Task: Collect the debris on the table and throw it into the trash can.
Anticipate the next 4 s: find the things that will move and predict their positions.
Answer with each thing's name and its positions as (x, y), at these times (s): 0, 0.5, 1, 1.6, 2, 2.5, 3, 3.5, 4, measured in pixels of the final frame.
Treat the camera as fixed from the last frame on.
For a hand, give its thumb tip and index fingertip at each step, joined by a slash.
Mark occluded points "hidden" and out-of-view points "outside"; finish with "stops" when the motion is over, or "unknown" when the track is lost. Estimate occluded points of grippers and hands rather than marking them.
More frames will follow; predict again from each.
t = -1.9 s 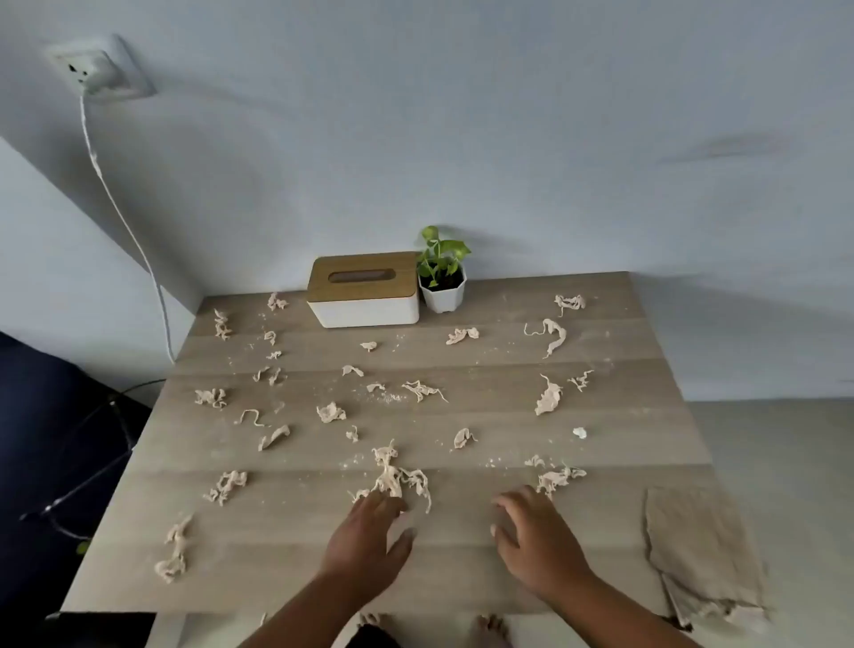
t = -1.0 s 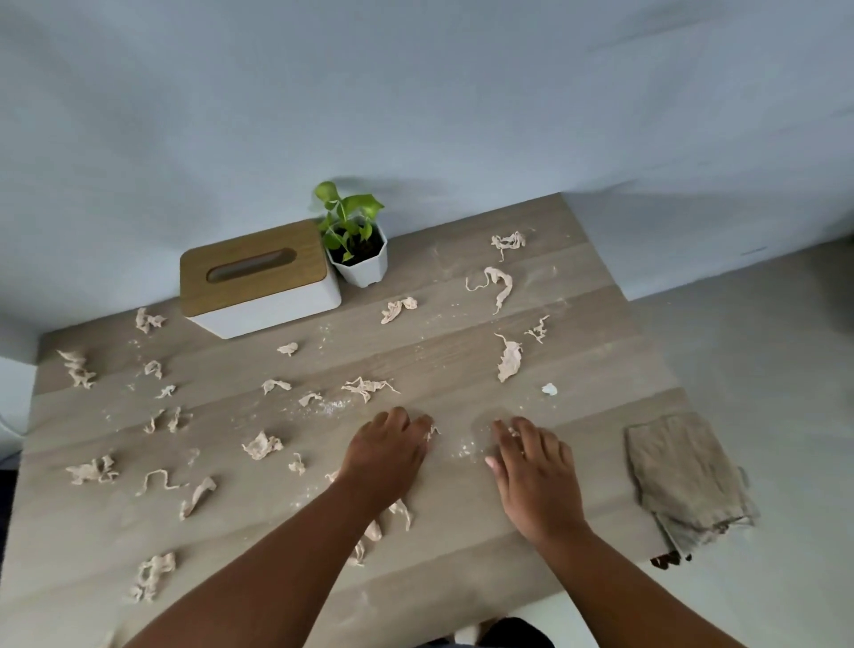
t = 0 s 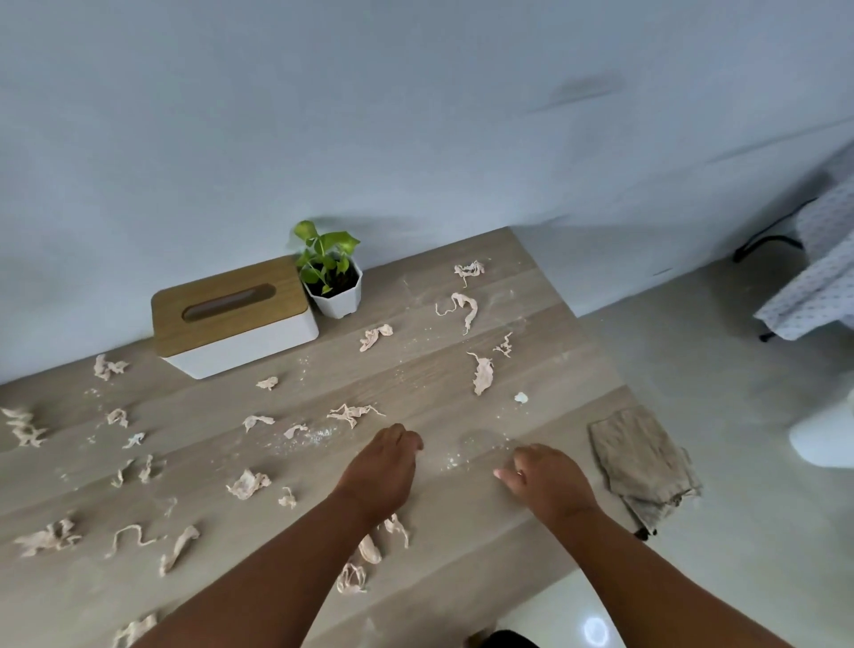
left hand: (403, 454)/(417, 443) (434, 443)/(428, 451) (433, 432)/(448, 415) (485, 391)/(474, 362) (480, 391)/(473, 380) (454, 382)/(451, 380) (396, 356)/(395, 368) (396, 325)/(358, 336) (376, 336)/(364, 332)
right hand: (497, 465)/(522, 471) (536, 450)/(562, 475) (531, 427)/(551, 443) (524, 399)/(533, 391) (522, 398)/(532, 396) (530, 361)/(529, 360) (534, 351)/(534, 356) (498, 345)/(516, 341) (510, 349)/(515, 341)

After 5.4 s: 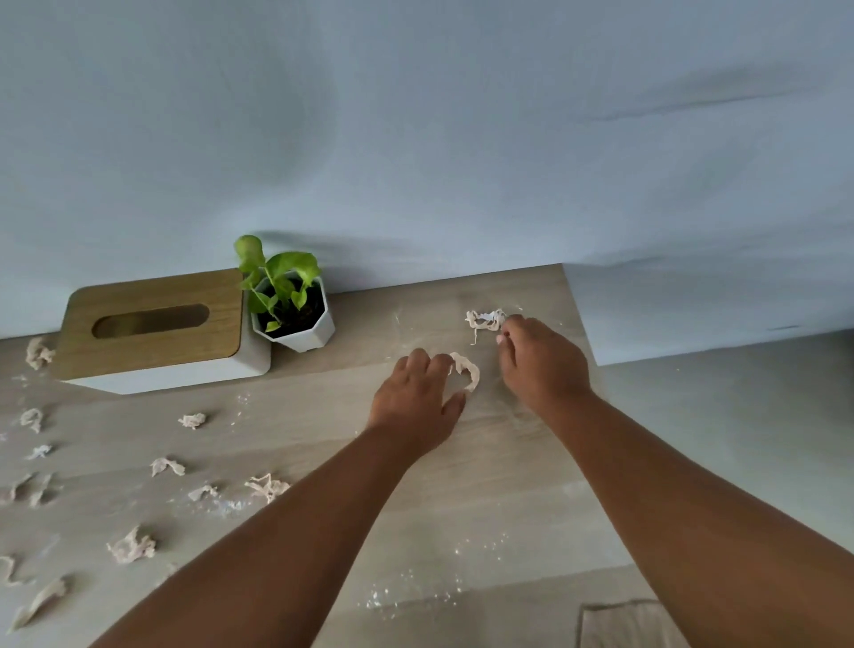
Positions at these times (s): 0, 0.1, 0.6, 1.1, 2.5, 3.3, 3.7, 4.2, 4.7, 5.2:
curved beige paper strip: (467, 369) (467, 369) (469, 376) (428, 390) hidden hidden hidden hidden hidden hidden
frayed beige paper tangle: (484, 321) (484, 321) (474, 320) (491, 343) hidden hidden hidden hidden hidden hidden
stringy beige paper scrap: (268, 488) (268, 488) (268, 488) (268, 488) (268, 488) (292, 490) (275, 494) (265, 506) (254, 519) (376, 628)
left hand: (462, 394)/(447, 365) (471, 397)/(452, 361) (460, 381)/(452, 378) (422, 389)/(418, 393) (235, 478)/(251, 474) (274, 489)/(271, 477) (265, 490)/(269, 479) (236, 500)/(233, 503) (245, 514)/(249, 511) (327, 551)/(319, 564)
right hand: (505, 335)/(510, 330) (489, 336)/(501, 322) (481, 328)/(488, 318) (501, 344)/(501, 338) (442, 489)/(433, 484) (430, 424)/(445, 418) (436, 423)/(443, 422) (422, 493)/(428, 498) (438, 547)/(442, 569) outside

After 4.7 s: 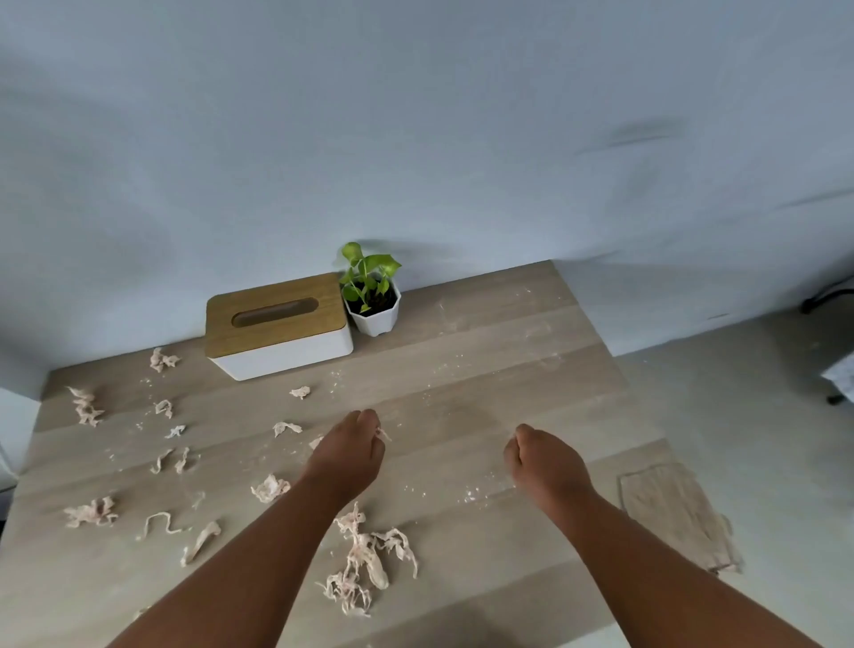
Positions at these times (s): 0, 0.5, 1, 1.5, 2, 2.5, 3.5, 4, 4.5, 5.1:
tangled beige paper clump: hidden hidden (677, 553) outside outside outside (771, 546) (708, 543) (710, 518) hidden
stringy beige paper scrap: (382, 434) (489, 484) (618, 544) (779, 619) outside (827, 580) (716, 522) (675, 531) hidden hidden
left hand: (372, 434)/(374, 433) (442, 443)/(438, 451) (543, 475)/(549, 489) (756, 579)/(782, 604) outside (810, 558)/(828, 567) (705, 512)/(708, 505) (668, 514)/(667, 513) (662, 505)/(658, 504) (669, 505)/(673, 502)
right hand: (515, 437)/(521, 450) (588, 490)/(586, 508) (692, 542)/(679, 553) outside outside outside (768, 536)/(764, 538) (707, 529)/(702, 526) (714, 511)/(715, 507) (712, 520)/(701, 511)

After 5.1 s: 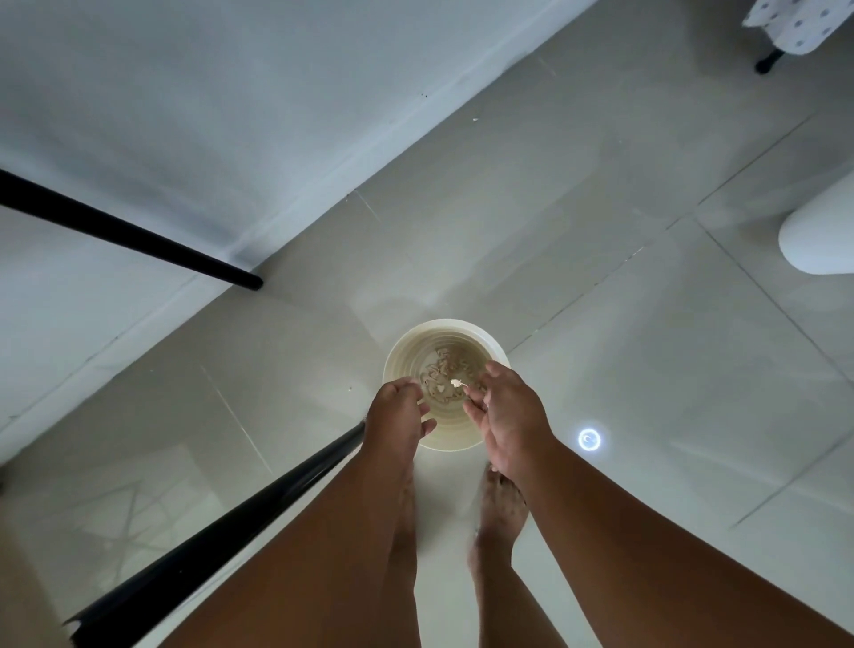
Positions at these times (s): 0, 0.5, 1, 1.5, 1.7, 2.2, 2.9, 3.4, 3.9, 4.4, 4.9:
left hand: (412, 387)/(418, 380) (415, 388)/(421, 380) (446, 395)/(452, 391) (426, 388)/(435, 388) (423, 386)/(431, 386) (418, 382)/(428, 384) (416, 374)/(427, 375) (408, 374)/(420, 377) (365, 355)/(382, 351) outside unknown
right hand: (482, 384)/(482, 366) (497, 362)/(473, 367) (509, 349)/(468, 358) (465, 391)/(471, 361) (459, 388)/(464, 365) (478, 357)/(461, 366) (473, 389)/(479, 353) (497, 346)/(480, 352) (514, 344)/(505, 334) (34, 465)/(66, 406) outside

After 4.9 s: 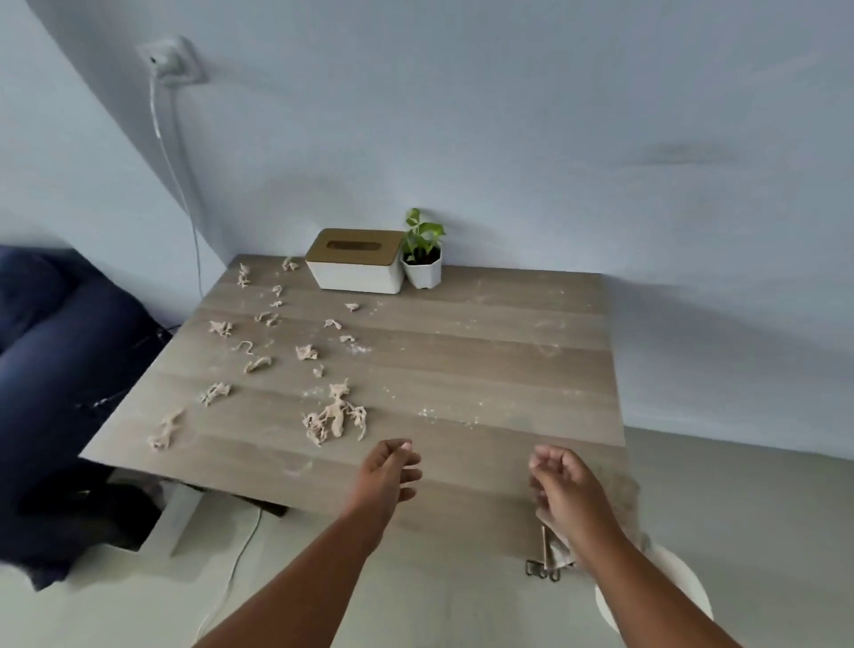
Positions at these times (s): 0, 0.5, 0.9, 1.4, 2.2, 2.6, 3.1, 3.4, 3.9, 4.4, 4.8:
large shredded paper clump: (335, 415) (335, 415) (335, 415) (335, 415) (338, 397) (339, 390) hidden hidden hidden hidden hidden
left hand: (406, 451)/(413, 450) (272, 455)/(276, 453) (273, 432)/(273, 424) (298, 379)/(286, 354) (295, 364)/(307, 364) (279, 351)/(275, 354) (282, 355)/(287, 358) (292, 356)/(297, 359) (304, 346)/(303, 351) (320, 326)/(324, 319) (334, 322)/(325, 320)
right hand: (533, 466)/(531, 456) (380, 441)/(393, 421) (315, 430)/(348, 390) (303, 440)/(314, 392) (333, 410)/(340, 404) (344, 374)/(349, 387) (368, 394)/(363, 391) (354, 370)/(357, 389) (345, 397)/(354, 398) (361, 344)/(361, 344) (359, 337)/(356, 330)

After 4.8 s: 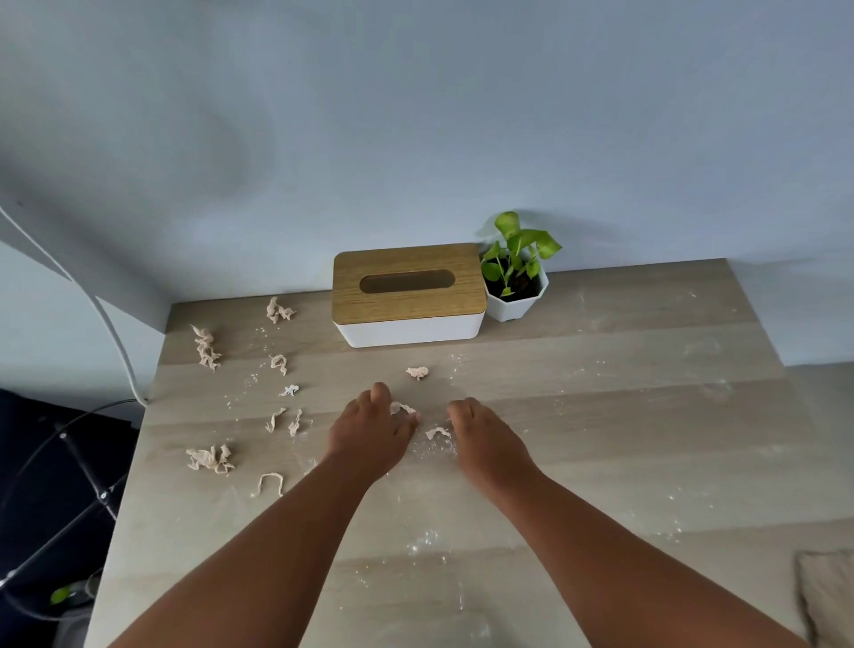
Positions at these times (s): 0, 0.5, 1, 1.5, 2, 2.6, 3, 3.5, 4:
knotted beige paper clump: (256, 589) (256, 589) (256, 589) (256, 589) (256, 589) (256, 589) (256, 589) (256, 589) (237, 600)
left hand: (415, 414)/(391, 406) (394, 397)/(388, 398) (412, 369)/(401, 388) (413, 370)/(401, 381) (429, 374)/(413, 368) (261, 469)/(254, 478) (146, 586)/(166, 578) outside outside
right hand: (464, 432)/(452, 419) (438, 424)/(442, 420) (487, 427)/(483, 412) (512, 427)/(506, 424) (522, 435)/(498, 418) (431, 444)/(431, 452) (368, 497)/(357, 501) (232, 639)/(268, 563) (223, 629)/(256, 590)

